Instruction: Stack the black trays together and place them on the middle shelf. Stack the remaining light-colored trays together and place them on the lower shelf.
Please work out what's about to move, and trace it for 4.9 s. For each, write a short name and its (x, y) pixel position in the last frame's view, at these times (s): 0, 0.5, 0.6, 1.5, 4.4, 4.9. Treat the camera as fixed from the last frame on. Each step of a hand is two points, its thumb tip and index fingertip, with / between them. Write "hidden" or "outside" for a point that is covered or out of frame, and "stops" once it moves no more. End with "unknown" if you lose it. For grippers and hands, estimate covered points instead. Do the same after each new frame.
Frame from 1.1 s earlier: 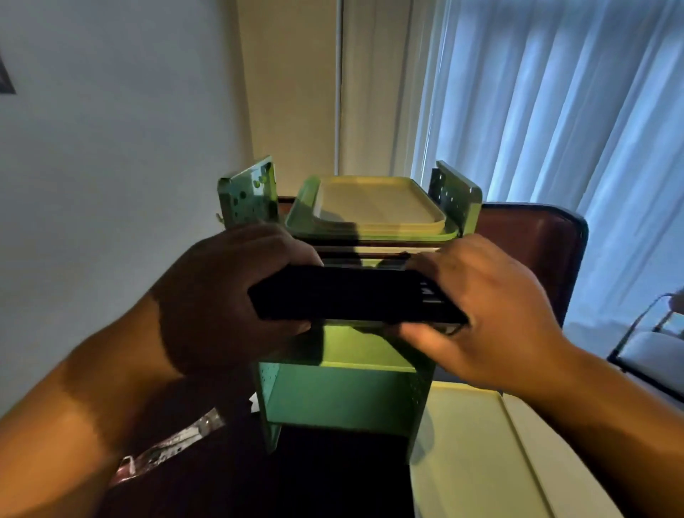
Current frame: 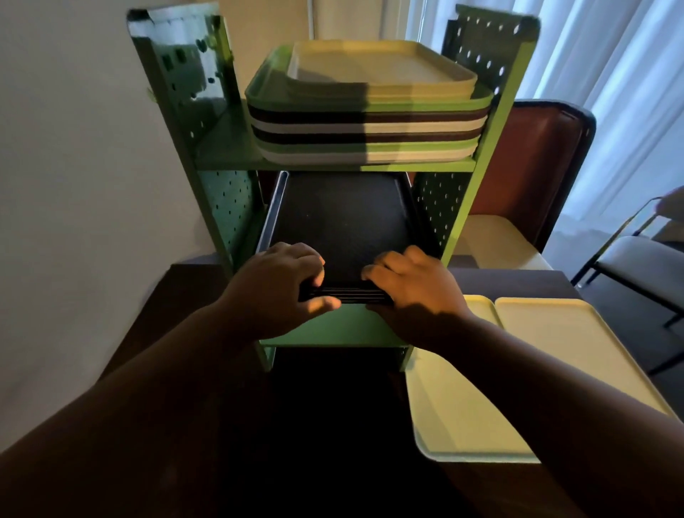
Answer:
beige tray: (577, 363) (577, 363) (577, 363) (603, 374) hidden hidden
left hand: (342, 303)/(319, 287) (469, 297)/(479, 278) (509, 315)/(520, 296) (565, 400)/(546, 390) unknown
right hand: (370, 308)/(367, 274) (483, 292)/(474, 278) (513, 298)/(504, 288) (651, 397)/(660, 397) unknown

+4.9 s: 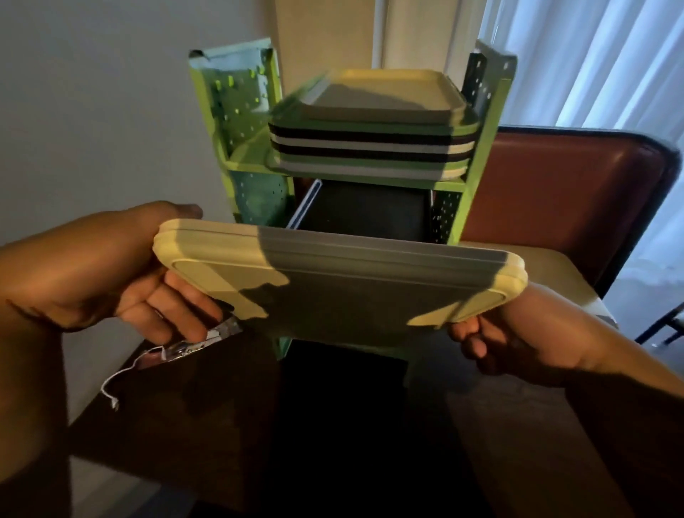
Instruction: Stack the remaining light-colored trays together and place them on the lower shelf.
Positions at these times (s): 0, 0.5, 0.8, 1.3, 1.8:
beige tray: hidden (338, 325) (339, 341) (342, 332) (349, 325)
pale greenish-cream tray: hidden (332, 370) (333, 394) hidden hidden

